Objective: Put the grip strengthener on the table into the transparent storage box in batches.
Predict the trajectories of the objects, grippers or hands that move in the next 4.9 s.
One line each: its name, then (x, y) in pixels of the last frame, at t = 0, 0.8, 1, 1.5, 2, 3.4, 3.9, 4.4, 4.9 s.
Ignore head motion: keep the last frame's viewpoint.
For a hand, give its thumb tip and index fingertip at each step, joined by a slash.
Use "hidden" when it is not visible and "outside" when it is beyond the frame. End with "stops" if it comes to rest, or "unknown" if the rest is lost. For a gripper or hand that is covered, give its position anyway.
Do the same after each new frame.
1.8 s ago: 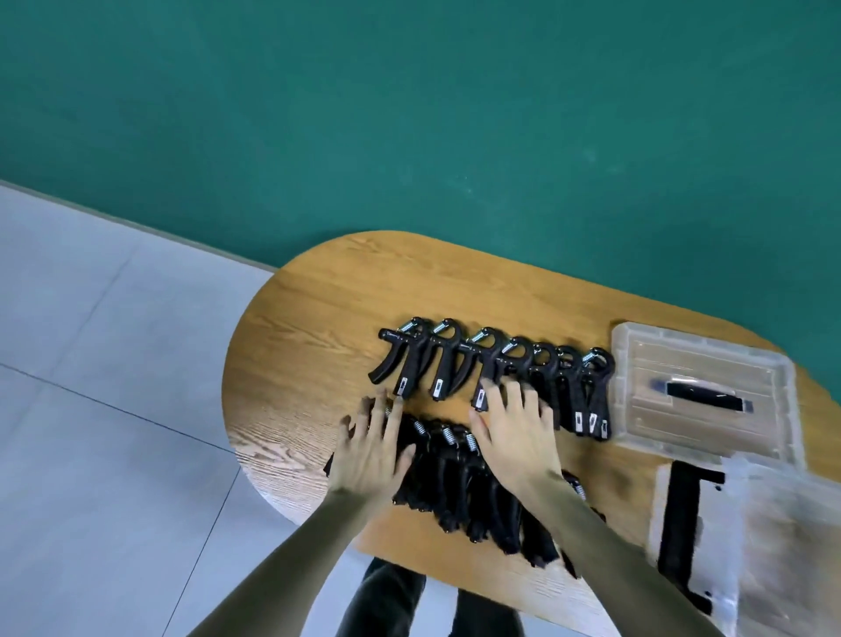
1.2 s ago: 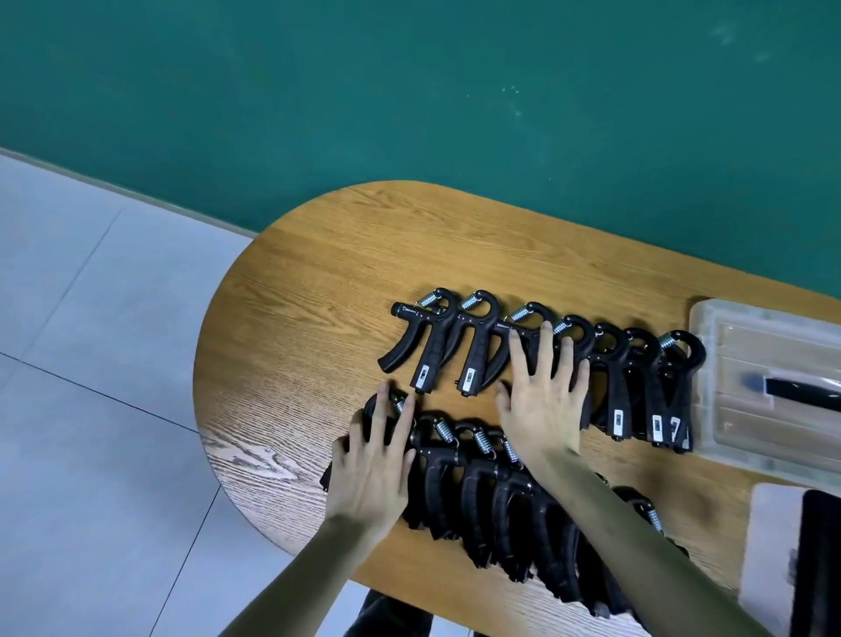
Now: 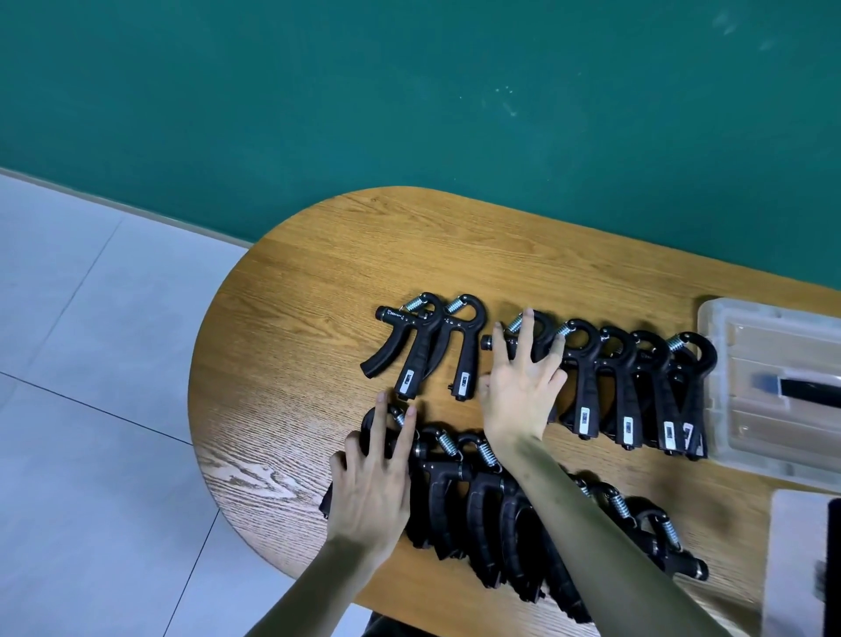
black grip strengthener: (523, 357) (641, 446) (786, 488) outside outside outside outside stops
black grip strengthener: (374, 453) (461, 466) (633, 478) outside outside outside outside stops
left hand: (397, 475)/(400, 406) (469, 482)/(492, 388) (602, 523)/(652, 399) outside outside (830, 586)/outside outside outside (573, 526)/(536, 448)
right hand: (505, 392)/(505, 334) (629, 510)/(625, 420) (779, 574)/(793, 451) outside outside outside outside outside (687, 537)/(696, 474)

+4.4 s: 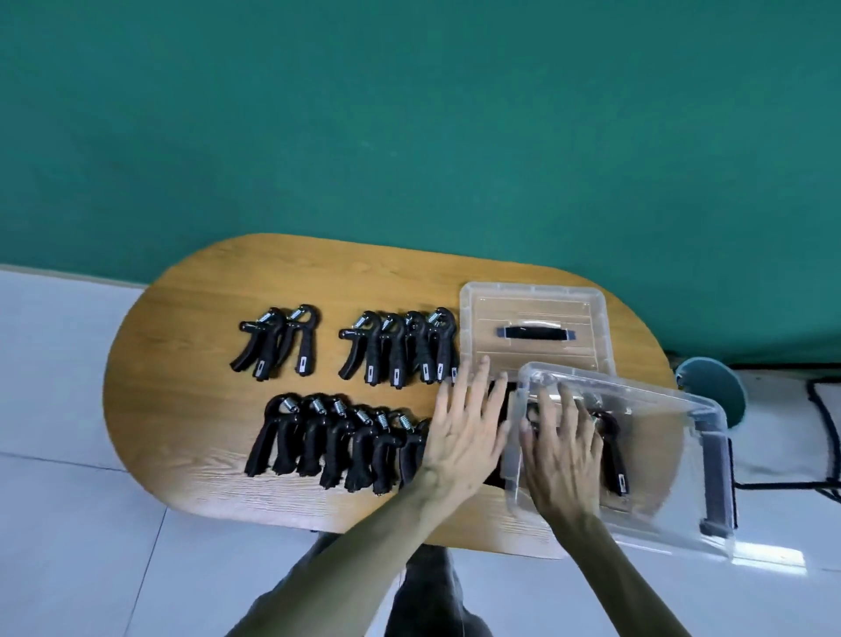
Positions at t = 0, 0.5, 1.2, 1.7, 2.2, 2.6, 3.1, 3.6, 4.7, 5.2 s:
black grip strengthener: (261, 340) (261, 340) (261, 340) (261, 340) (261, 338) (265, 339) (268, 340) (272, 349) (471, 387) (663, 454)
black grip strengthener: (275, 431) (275, 431) (275, 431) (275, 431) (253, 435) (248, 438) (249, 437) (250, 436) (380, 387) (580, 437)
left hand: (504, 417)/(494, 371) (326, 422)/(316, 388) (283, 423)/(263, 391) (279, 425)/(260, 391) (272, 455)/(250, 403) (273, 443)/(251, 407) (272, 444)/(249, 405) (264, 448)/(249, 403) (391, 411)/(384, 349) (584, 466)/(593, 395)
right hand: (528, 423)/(545, 390) (375, 412)/(392, 382) (287, 353)/(294, 325) (239, 344)/(257, 313) (233, 350)/(247, 316) (232, 354)/(247, 320) (264, 353)/(246, 320) (284, 365)/(249, 329) (458, 417)/(465, 355) (632, 478)/(658, 424)

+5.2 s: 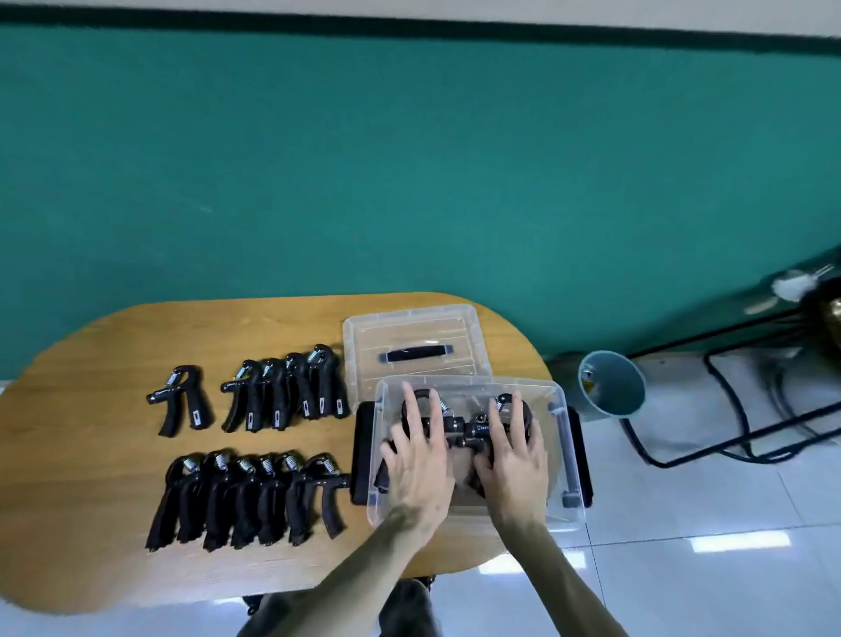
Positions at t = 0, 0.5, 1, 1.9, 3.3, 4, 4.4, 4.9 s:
black grip strengthener: (503, 437) (492, 443) stops
black grip strengthener: (175, 498) (175, 498) (175, 498) (175, 498) (175, 498) (175, 498) (171, 495) (112, 471)
left hand: (430, 462)/(423, 393) (438, 450)/(429, 402) (430, 459)/(427, 411) (437, 443)/(424, 414) (192, 486)/(162, 463) (188, 494)/(165, 463) (197, 507)/(160, 463) (139, 476)/(100, 434)
right hand: (481, 466)/(491, 410) (481, 458)/(486, 414) (477, 455)/(477, 418) (473, 427)/(476, 416) (158, 411)/(164, 387) (161, 418)/(152, 388) (177, 426)/(151, 399) (157, 420)/(144, 386)

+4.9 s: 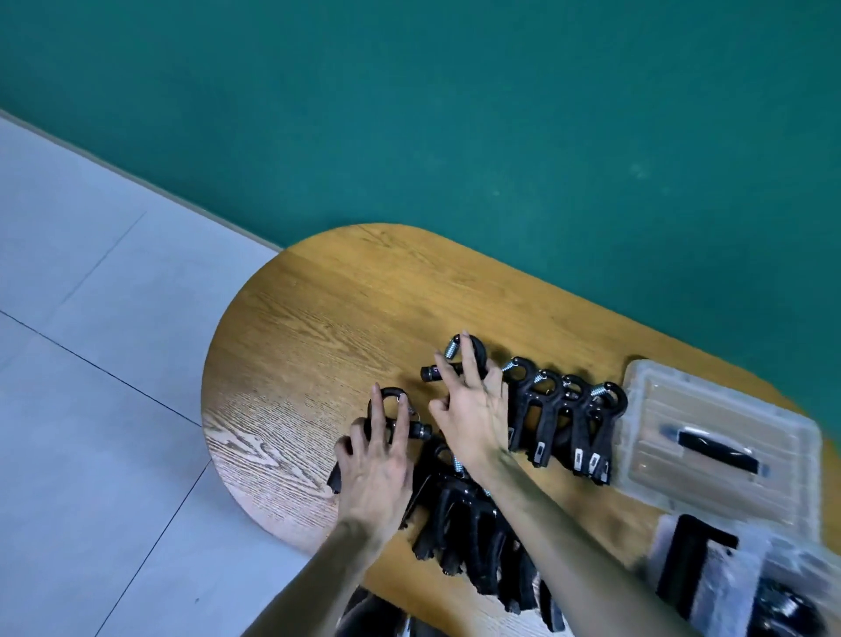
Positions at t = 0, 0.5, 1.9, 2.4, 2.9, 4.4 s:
black grip strengthener: (461, 378) (632, 510) outside outside outside outside
black grip strengthener: (382, 436) (469, 483) (747, 627) (705, 600) (712, 602) (759, 627)
left hand: (403, 454)/(392, 394) (509, 496)/(497, 423) outside/(783, 588) (733, 621)/(740, 561) (747, 627)/(753, 565) (472, 509)/(451, 459)
right hand: (440, 400)/(438, 351) (587, 536)/(608, 462) outside outside/(813, 616) outside/(820, 611) (550, 474)/(548, 438)

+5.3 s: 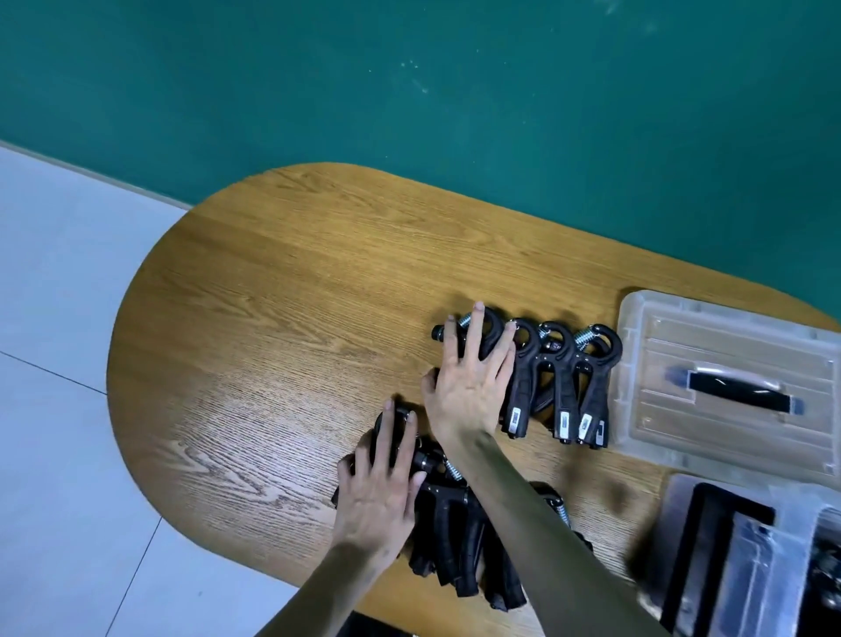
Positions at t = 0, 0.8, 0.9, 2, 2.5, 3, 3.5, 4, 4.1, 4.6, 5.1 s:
black grip strengthener: (473, 352) (495, 377) (523, 392) outside outside outside outside stops
black grip strengthener: (386, 454) (367, 463) (379, 465) outside (762, 587) (754, 576) (801, 604) stops
black grip strengthener: (519, 374) (519, 374) (519, 374) (519, 374) (519, 374) (519, 374) (519, 374) (519, 374) (519, 374) (519, 374) (498, 362)
left hand: (421, 471)/(401, 414) (385, 480)/(383, 414) (408, 470)/(393, 408) outside (784, 608)/(803, 536) (773, 599)/(800, 526) outside (764, 552)/(725, 451) (688, 527)/(646, 435) (478, 507)/(450, 450) (459, 512)/(444, 449)
right hand: (425, 371)/(459, 314) (485, 394)/(469, 332) (507, 412)/(500, 352) outside outside outside outside outside (831, 549)/outside (521, 412)/(536, 355) (457, 379)/(479, 331)

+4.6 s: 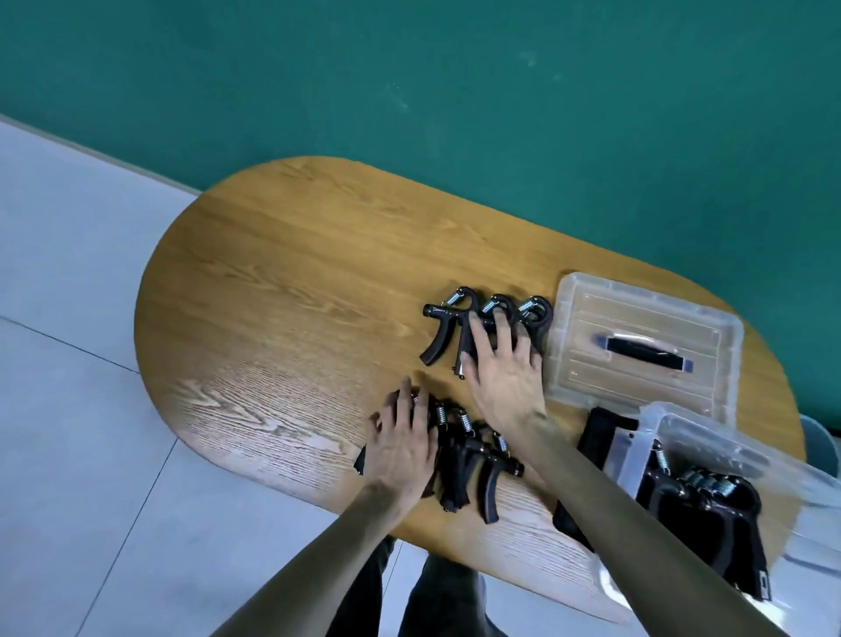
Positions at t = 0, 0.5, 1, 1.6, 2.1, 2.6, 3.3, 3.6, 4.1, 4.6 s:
black grip strengthener: (453, 326) (458, 325) (457, 324) (485, 350) (612, 390) outside (770, 545) (748, 529) (748, 527) (794, 544)
black grip strengthener: (396, 432) (396, 432) (389, 428) (386, 419) (464, 388) (723, 490) (668, 500) (656, 492) (655, 488) (693, 506)
left hand: (434, 425)/(415, 386) (421, 436)/(411, 386) (413, 443)/(411, 385) (406, 424)/(402, 374) (487, 399)/(492, 336) (730, 504)/(793, 441) (676, 512)/(703, 457) (659, 506)/(689, 450) (665, 497)/(685, 446) (713, 515)/(704, 463)
right hand: (467, 353)/(481, 313) (424, 336)/(444, 299) (438, 341)/(441, 301) (482, 371)/(467, 315) (590, 402)/(599, 340) (815, 546)/outside (751, 550)/(770, 502) (730, 536)/(745, 492) (720, 530)/(736, 488) (779, 526)/(779, 491)

